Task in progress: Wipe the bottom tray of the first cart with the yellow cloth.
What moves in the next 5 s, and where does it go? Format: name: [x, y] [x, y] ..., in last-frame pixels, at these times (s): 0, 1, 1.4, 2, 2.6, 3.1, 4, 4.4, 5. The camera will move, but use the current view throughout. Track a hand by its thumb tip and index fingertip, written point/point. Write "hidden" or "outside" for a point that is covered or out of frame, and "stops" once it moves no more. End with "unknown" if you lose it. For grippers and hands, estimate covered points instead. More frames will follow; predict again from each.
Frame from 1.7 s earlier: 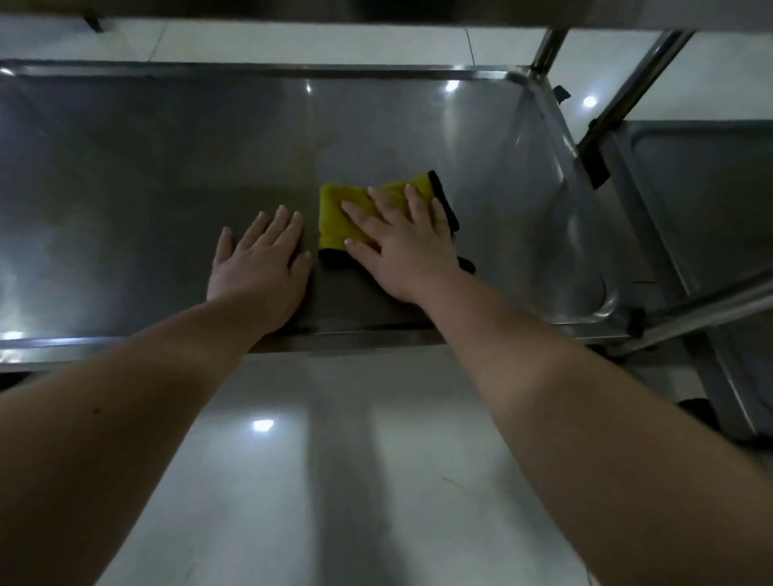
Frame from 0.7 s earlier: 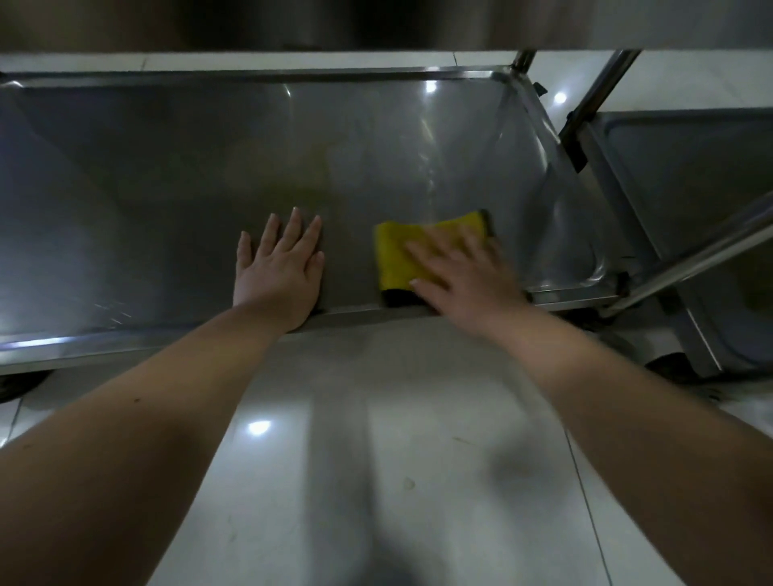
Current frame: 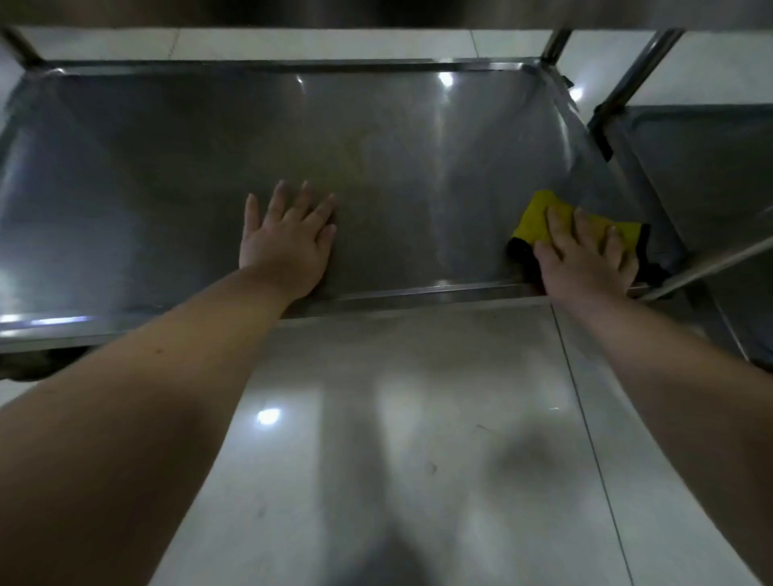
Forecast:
yellow cloth with black trim: [577, 244] [447, 197] [333, 212] [310, 183] [301, 144] [358, 178] [284, 259] [292, 266] [164, 290]
left hand: [329, 222]/[328, 190] [282, 227]/[269, 190] [255, 229]/[256, 190] [245, 208]/[242, 170] [262, 209]/[255, 170] [262, 207]/[256, 171] [180, 238]/[177, 202] [184, 235]/[187, 202] [219, 274]/[204, 228]
right hand: [538, 242]/[553, 210] [417, 211]/[427, 174] [306, 231]/[305, 191] [280, 204]/[282, 166] [267, 162]/[271, 129] [319, 186]/[331, 153] [257, 278]/[259, 235] [253, 281]/[262, 238] [278, 218]/[288, 187]

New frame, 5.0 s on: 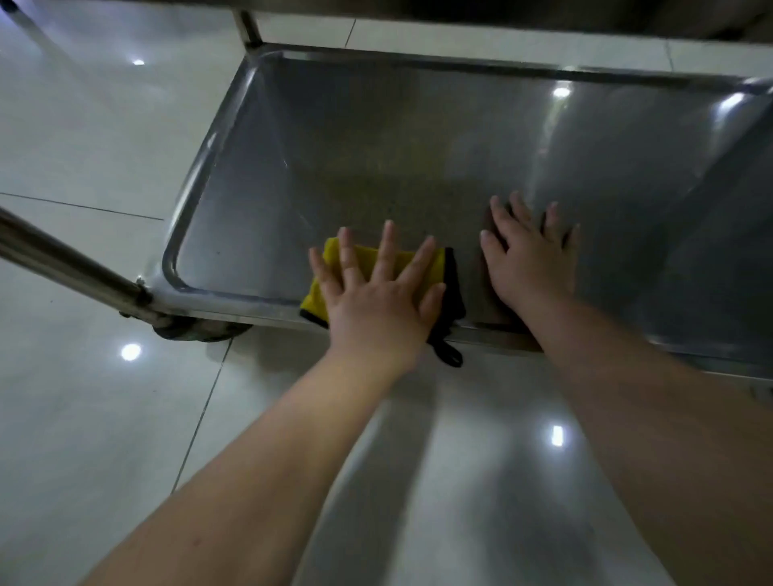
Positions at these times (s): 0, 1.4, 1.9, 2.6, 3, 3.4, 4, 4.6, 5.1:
yellow cloth with black trim: [380, 288] [364, 268] [417, 133] [397, 251] [462, 130] [389, 267] [331, 256] [309, 212] [288, 245]
left hand: [440, 282]/[429, 230] [413, 280]/[418, 231] [461, 136]/[461, 103] [457, 252]/[464, 204] [510, 132]/[510, 99] [450, 271]/[455, 225] [382, 269]/[389, 218] [362, 211]/[359, 169] [338, 259]/[344, 215]
right hand: [487, 229]/[497, 196] [482, 230]/[492, 192] [484, 229]/[496, 191] [518, 215]/[528, 182] [524, 209]/[530, 175] [519, 212]/[523, 178] [515, 212]/[519, 181] [403, 213]/[409, 178] [406, 216]/[412, 180]

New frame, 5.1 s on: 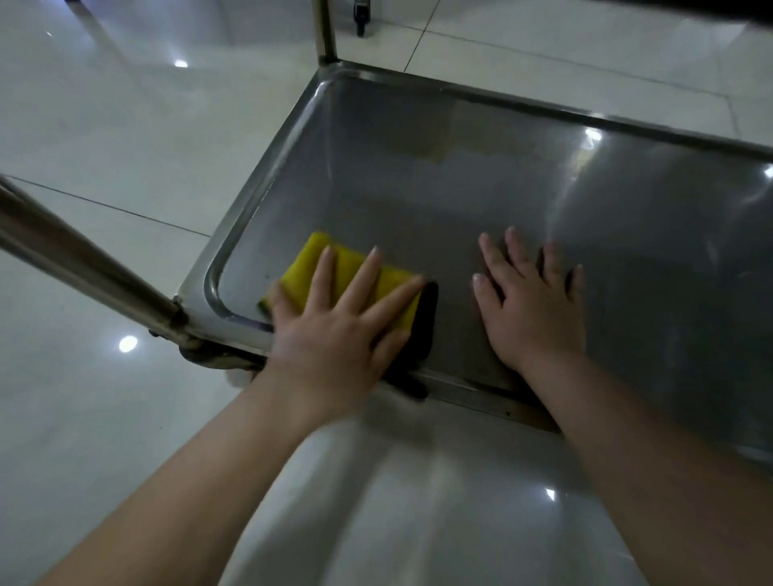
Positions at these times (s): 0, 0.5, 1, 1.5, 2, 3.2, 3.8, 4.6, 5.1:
yellow cloth with black trim: [351, 297] [424, 156] [380, 236] [272, 293] [297, 234] [298, 230] [275, 281] [443, 296] [343, 278]
left hand: [409, 322]/[418, 270] [475, 167]/[472, 137] [439, 240]/[443, 195] [326, 311]/[333, 255] [351, 243]/[353, 195] [350, 244]/[355, 198] [323, 297]/[331, 239] [504, 307]/[492, 256] [403, 262]/[379, 217]
right hand: [479, 274]/[487, 232] [482, 271]/[489, 232] [479, 272]/[486, 232] [476, 269]/[485, 232] [406, 254]/[419, 215] [410, 250]/[421, 212] [597, 320]/[592, 277] [589, 323]/[586, 280] [594, 325]/[589, 280]

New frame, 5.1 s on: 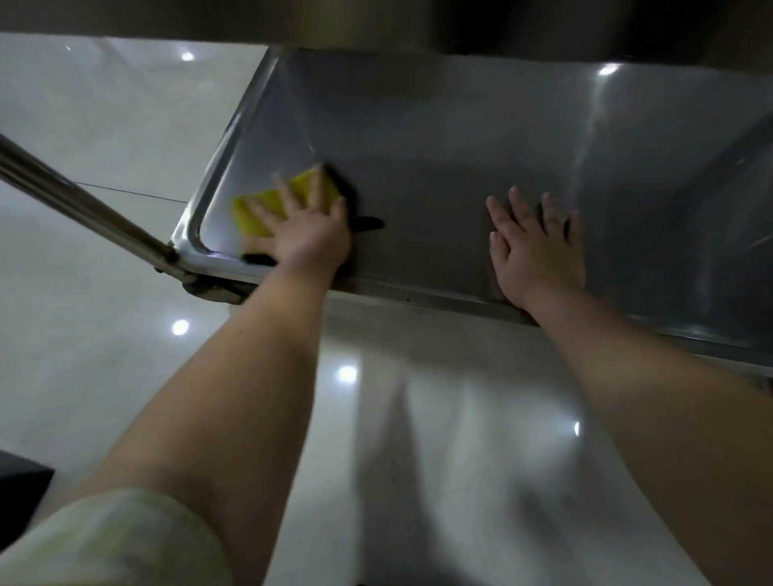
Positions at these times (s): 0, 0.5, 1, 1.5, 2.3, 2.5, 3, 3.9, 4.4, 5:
yellow cloth with black trim: [294, 217] [287, 239] [313, 252] [540, 268] [626, 278] outside [697, 292] [760, 269] outside outside
left hand: [338, 199]/[317, 166] [331, 236]/[316, 195] [357, 254]/[342, 210] [547, 257]/[538, 218] [510, 246]/[508, 206] [510, 246]/[508, 207] [512, 247]/[508, 208] [522, 255]/[517, 213] [513, 259]/[504, 211] [514, 261]/[501, 213]
right hand: [495, 231]/[495, 196] [497, 233]/[497, 197] [498, 235]/[498, 202] [603, 219]/[597, 196] [561, 290]/[566, 235] [754, 289]/outside [642, 298]/[656, 244] [698, 250]/[733, 213] [770, 237]/outside outside

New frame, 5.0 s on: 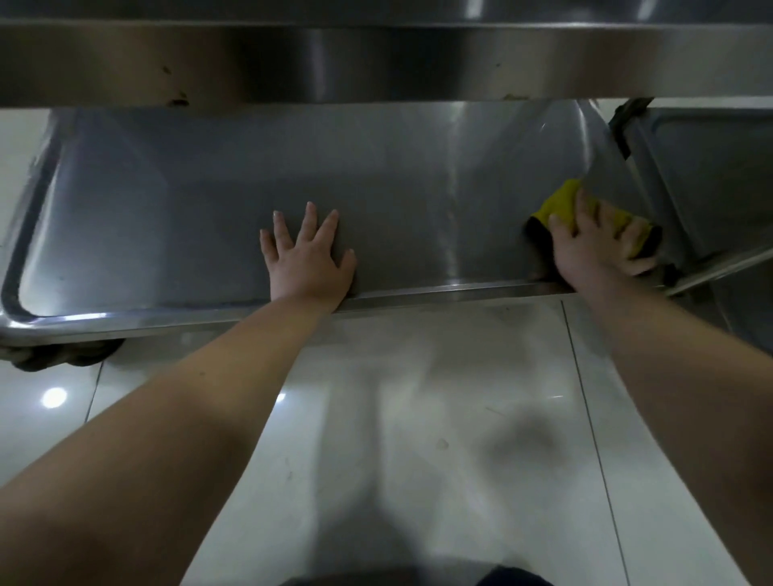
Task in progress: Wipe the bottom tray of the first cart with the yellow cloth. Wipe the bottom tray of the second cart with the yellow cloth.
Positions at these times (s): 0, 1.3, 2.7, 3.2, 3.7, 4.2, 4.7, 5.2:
yellow cloth with black trim: [591, 228] [418, 309] hidden hidden hidden hidden hidden hidden
left hand: [348, 249]/[331, 208] [383, 288]/[385, 262] unknown
right hand: [555, 217]/[581, 194] [441, 296]/[435, 277] unknown

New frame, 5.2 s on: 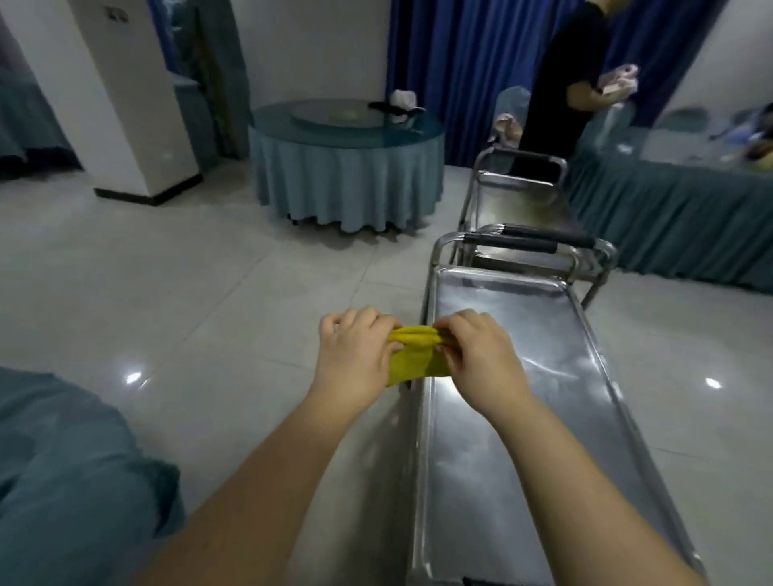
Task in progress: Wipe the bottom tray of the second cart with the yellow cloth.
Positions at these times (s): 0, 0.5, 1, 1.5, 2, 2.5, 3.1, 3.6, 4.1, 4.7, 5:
yellow cloth with black trim: [418, 352] [483, 298] [488, 337] [448, 313] [391, 356] [423, 440] [469, 460] [483, 516] [464, 528] [449, 512] [433, 548]
left hand: [398, 345]/[395, 335] [472, 286]/[480, 278] [482, 318]/[488, 322] [446, 300]/[455, 304] [397, 344]/[402, 351] [436, 426]/[441, 432] [461, 415]/[479, 412] [478, 414]/[497, 412] [483, 419]/[500, 417] [483, 434]/[501, 436] [471, 480]/[492, 485]
right hand: [445, 351]/[436, 334] [505, 309]/[503, 295] [498, 352]/[504, 344] [450, 326]/[460, 321] [382, 368]/[396, 366] [432, 448]/[443, 446] [470, 436]/[492, 447] [487, 489]/[509, 510] [475, 498]/[497, 523] [456, 485]/[478, 503] [434, 523]/[461, 547]

